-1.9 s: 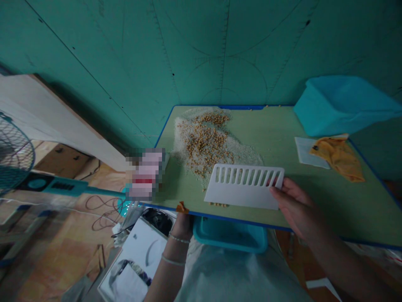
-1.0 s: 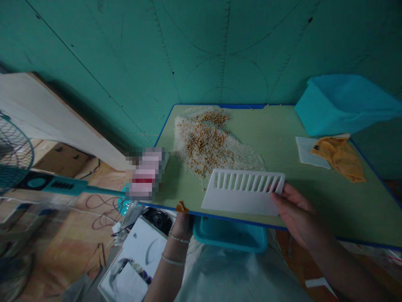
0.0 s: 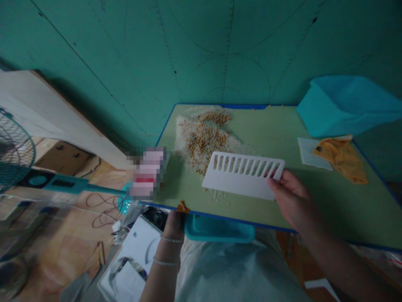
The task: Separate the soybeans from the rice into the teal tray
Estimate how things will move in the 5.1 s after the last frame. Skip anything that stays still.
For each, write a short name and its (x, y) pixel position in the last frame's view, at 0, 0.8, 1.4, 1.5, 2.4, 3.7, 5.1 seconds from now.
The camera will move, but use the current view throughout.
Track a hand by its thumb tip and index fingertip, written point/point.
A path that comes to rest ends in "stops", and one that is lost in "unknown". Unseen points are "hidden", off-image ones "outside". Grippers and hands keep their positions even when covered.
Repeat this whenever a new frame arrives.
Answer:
white slotted plastic scraper: (242, 175) (236, 191) (237, 184) (236, 177) (252, 153) (220, 164) (223, 165)
right hand: (266, 177)/(263, 173) (261, 188)/(257, 184) (260, 183)/(257, 180) (258, 178)/(257, 175) (271, 157)/(274, 152) (241, 166)/(240, 161) (244, 166)/(243, 162)

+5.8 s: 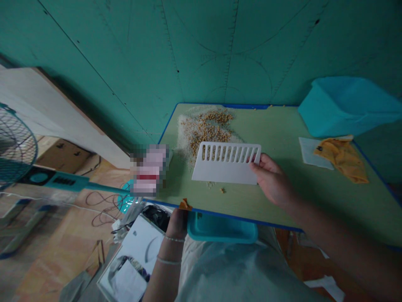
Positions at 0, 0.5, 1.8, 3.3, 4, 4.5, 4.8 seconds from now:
white slotted plastic scraper: (226, 163) (226, 166) (236, 192) (288, 153) (293, 160) (297, 164) (300, 166)
teal plastic tray: (222, 228) (223, 228) (235, 233) (235, 227) (233, 233) stops
left hand: (189, 198)/(189, 196) (188, 199)/(190, 195) (198, 197)/(196, 190) (189, 195)/(192, 188) (189, 201)/(187, 191) (190, 201)/(188, 191) (188, 201)/(189, 193)
right hand: (248, 164)/(247, 158) (247, 165)/(245, 160) (263, 191)/(256, 189) (317, 149)/(314, 146) unknown

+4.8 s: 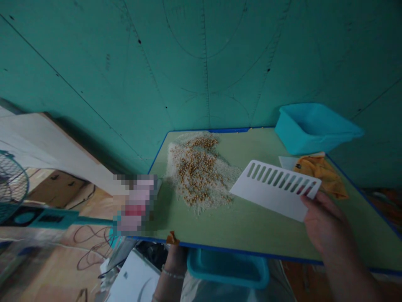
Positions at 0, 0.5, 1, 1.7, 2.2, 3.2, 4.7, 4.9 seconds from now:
white slotted plastic scraper: (276, 190) (273, 195) (276, 195) (273, 200) (274, 198) (270, 200) (248, 221) (249, 218)
right hand: (298, 192)/(298, 185) (296, 195)/(297, 190) (298, 197)/(298, 191) (297, 199)/(296, 193) (296, 201)/(296, 193) (292, 202)/(293, 194) (272, 214)/(265, 208) (274, 211)/(267, 205)

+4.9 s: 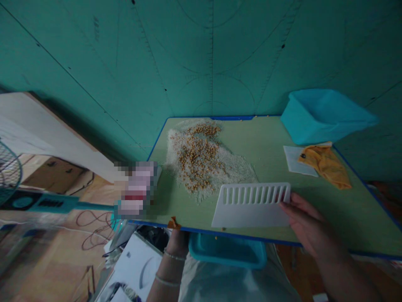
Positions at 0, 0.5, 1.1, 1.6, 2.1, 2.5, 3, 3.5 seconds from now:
white slotted plastic scraper: (252, 206) (256, 198) (264, 193) (248, 206) (238, 212) (238, 212) (234, 212) (220, 205)
right hand: (279, 199)/(271, 193) (283, 196)/(280, 190) (288, 194)/(287, 189) (274, 205)/(267, 199) (265, 211)/(259, 205) (265, 211)/(259, 206) (257, 215)/(252, 210) (242, 215)/(241, 215)

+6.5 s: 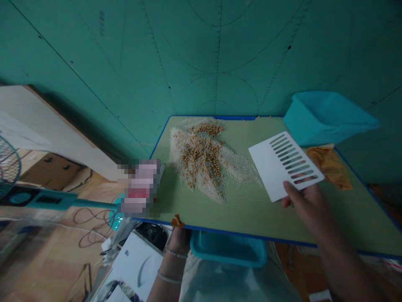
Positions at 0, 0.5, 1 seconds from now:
white slotted plastic scraper: (285, 166) (259, 168) (233, 171)
right hand: (282, 181)/(284, 180) (255, 186)/(255, 185) (224, 192)/(221, 187)

